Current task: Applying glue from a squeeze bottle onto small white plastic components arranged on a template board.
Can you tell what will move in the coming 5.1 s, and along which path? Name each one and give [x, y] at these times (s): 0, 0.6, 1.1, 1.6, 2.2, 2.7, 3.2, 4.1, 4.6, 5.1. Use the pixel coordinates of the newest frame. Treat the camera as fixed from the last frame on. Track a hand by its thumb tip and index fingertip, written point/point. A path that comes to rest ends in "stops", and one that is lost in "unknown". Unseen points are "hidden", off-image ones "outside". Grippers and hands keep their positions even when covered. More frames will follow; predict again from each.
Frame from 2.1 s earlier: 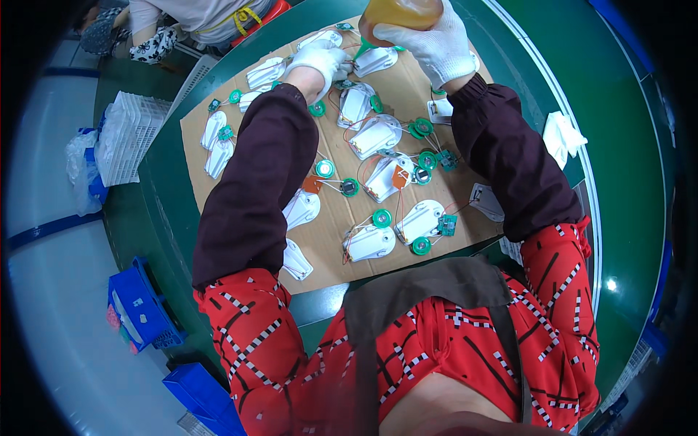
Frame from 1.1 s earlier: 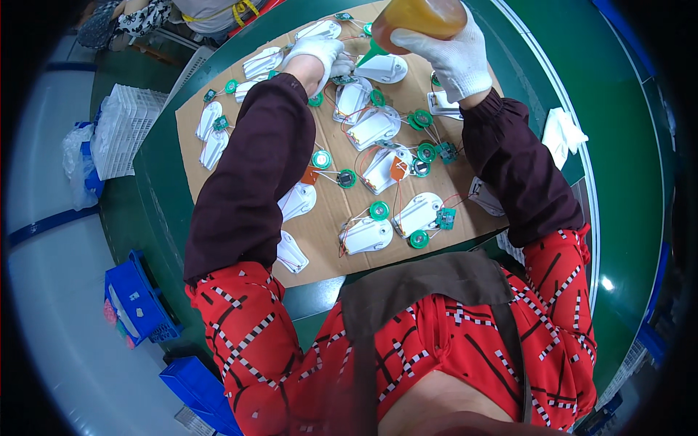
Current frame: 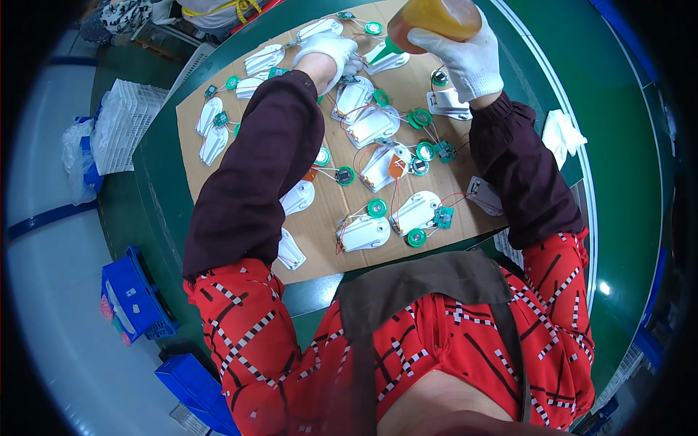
amber glue squeeze bottle with green nozzle: [432, 22] [530, 32] [601, 72] outside outside outside outside outside outside [628, 101]
white plastic component with wired circuit board: [320, 28] [320, 28] [320, 28] [321, 30] [333, 31] [334, 38] [338, 40] [346, 39] [343, 31] [343, 31]
left hand: [356, 43]/[358, 52] [357, 46]/[360, 53] [303, 58]/[299, 53] [316, 19]/[310, 15] [307, 20]/[308, 25] [300, 25]/[303, 26] [301, 25]/[304, 27] [305, 32]/[305, 32] [307, 37]/[305, 33] [256, 65]/[255, 60]
right hand: [414, 34]/outside [541, 41]/[534, 17] [614, 83]/[601, 48] outside outside outside [309, 3]/outside outside outside [644, 122]/[623, 78]

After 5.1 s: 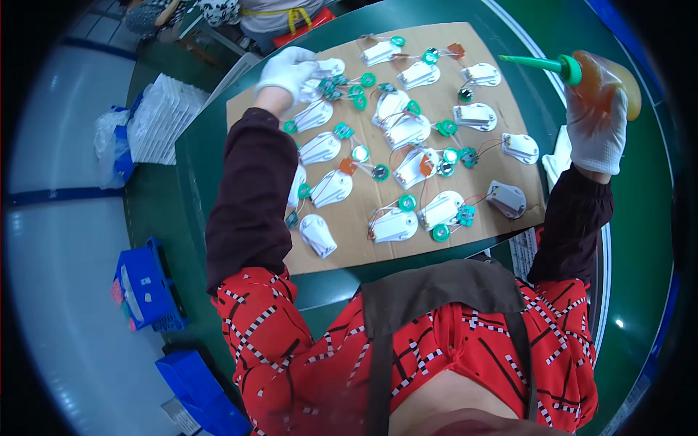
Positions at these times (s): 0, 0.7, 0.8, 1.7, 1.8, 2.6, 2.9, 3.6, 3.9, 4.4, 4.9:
amber glue squeeze bottle with green nozzle: [603, 84] [480, 163] [479, 163] [372, 34] [325, 28] [282, 46] [288, 47] [310, 38] [317, 29] [297, 45] [300, 48]
white plastic component with wired circuit board: [328, 69] [328, 69] [328, 69] [315, 72] [316, 72] [319, 71] [320, 73] [313, 76] [313, 73] [321, 74] [313, 73]
left hand: [315, 66]/[313, 62] [279, 207]/[279, 195] [261, 186]/[262, 174] [292, 70]/[287, 74] [288, 71]/[285, 75] [286, 73]/[286, 76] [287, 74]/[286, 76] [286, 75]/[283, 77] [287, 75]/[285, 77] [291, 74]/[294, 75] [291, 70]/[293, 73]
right hand: [616, 96]/[599, 68] [494, 179]/[485, 139] [488, 178]/[484, 137] [364, 41]/[369, 26] [313, 36]/[325, 18] [269, 55]/[284, 24] [274, 60]/[289, 26] [293, 41]/[309, 15] [299, 32]/[315, 4] [280, 61]/[300, 28] [286, 64]/[303, 28]

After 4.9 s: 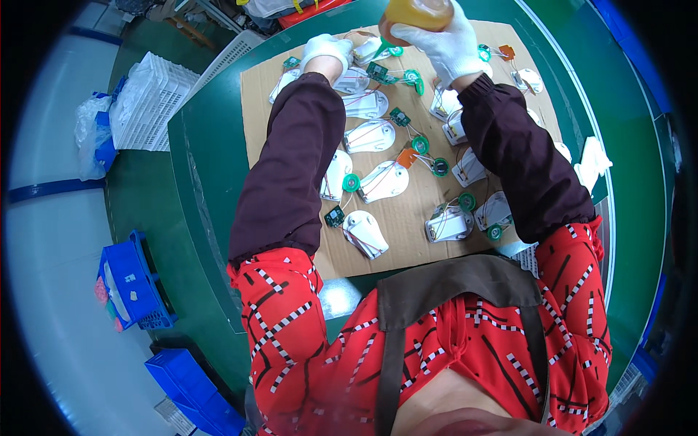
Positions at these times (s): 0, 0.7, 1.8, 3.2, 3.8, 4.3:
amber glue squeeze bottle with green nozzle: [416, 16] [646, 155] [454, 40] [349, 48] [365, 49] [475, 45]
white plastic component with wired circuit board: [351, 81] [359, 84] [352, 80] [343, 83] [342, 82] [330, 88]
left hand: [347, 42]/[343, 46] [357, 81]/[356, 69] [347, 66]/[335, 61] [309, 87]/[308, 87] [312, 87]/[312, 87] [297, 89]/[295, 85]
right hand: [397, 29]/outside [652, 171]/[646, 140] [434, 55]/[438, 19] [327, 72]/[347, 22] [347, 75]/[355, 40] [464, 52]/[471, 21]

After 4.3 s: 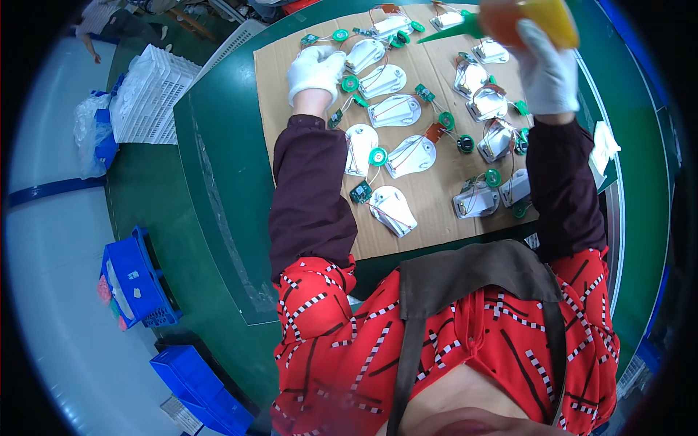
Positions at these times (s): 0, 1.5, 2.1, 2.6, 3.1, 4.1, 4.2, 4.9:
amber glue squeeze bottle with green nozzle: [527, 21] [439, 14] [334, 2] outside outside [306, 15] [305, 17] [323, 28]
white plastic component with wired circuit board: hidden [305, 67] [315, 57] [314, 59] [319, 62] [312, 58] [312, 59] [317, 60]
left hand: [332, 58]/[328, 55] [288, 76]/[288, 74] [287, 67]/[290, 66] [300, 66]/[294, 64] [294, 68]/[291, 67] [279, 63]/[285, 66] [278, 63]/[285, 66] [284, 66]/[286, 70]
right hand: [521, 24]/[521, 0] [433, 20]/outside [319, 20]/outside [343, 3]/outside [337, 9]/outside [288, 36]/outside [287, 37]/outside [306, 52]/[317, 9]

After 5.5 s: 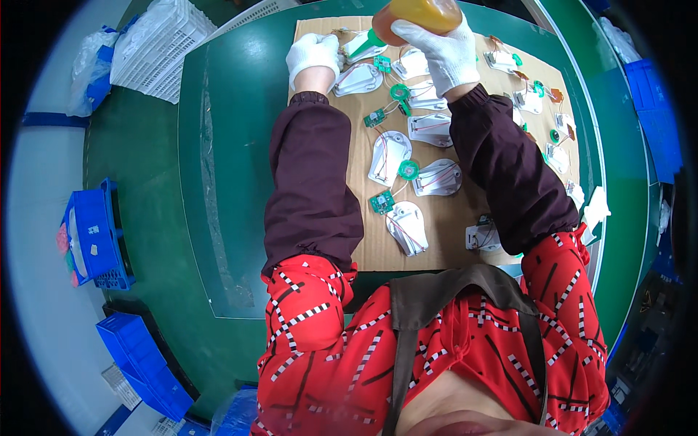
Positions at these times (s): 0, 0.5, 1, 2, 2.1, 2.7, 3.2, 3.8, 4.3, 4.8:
amber glue squeeze bottle with green nozzle: [417, 16] [415, 15] [405, 18] [643, 152] [643, 151] [596, 80] [574, 87] [439, 31] [408, 32] [424, 44]
white plastic component with wired circuit board: [359, 80] [359, 80] [359, 80] [373, 78] [375, 76] [365, 78] stops
left hand: [330, 40]/[329, 45] [329, 43]/[327, 47] [329, 41]/[330, 47] [377, 71]/[360, 68] [372, 68]/[359, 68] [354, 70]/[348, 70] [339, 76]/[338, 80] [333, 71]/[336, 75] stops
right hand: [395, 26]/outside [393, 22]/outside [384, 30]/outside [652, 162]/[642, 132] [650, 160]/[642, 132] [605, 92]/[587, 57] [579, 97]/[567, 63] [417, 51]/[441, 15] [381, 60]/[402, 11] [400, 70]/[420, 30]

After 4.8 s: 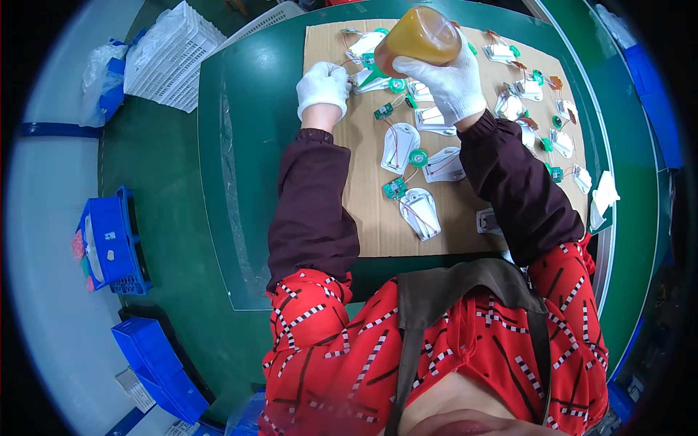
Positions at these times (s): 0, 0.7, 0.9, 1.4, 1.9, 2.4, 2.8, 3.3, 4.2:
amber glue squeeze bottle with green nozzle: [418, 41] [414, 40] [412, 41] [601, 98] [618, 135] [587, 90] [584, 85] [536, 59] [524, 64]
white plastic component with wired circuit board: [429, 89] [429, 89] [429, 89] [429, 89] [429, 89] [433, 86] [443, 91] [435, 82] [432, 84]
left hand: [339, 73]/[341, 75] [338, 73]/[339, 75] [339, 72]/[340, 75] [340, 65]/[326, 62] [461, 90]/[453, 66] [449, 75]/[442, 74] [461, 79]/[456, 74] [432, 69]/[428, 70] [426, 68]/[424, 69]
right hand: [399, 64]/[414, 30] [395, 62]/[410, 29] [394, 64]/[409, 31] [607, 103]/[596, 77] [622, 142]/[616, 120] [585, 96]/[580, 76] [578, 88]/[576, 72] [524, 66]/[536, 44] [508, 77]/[525, 49]

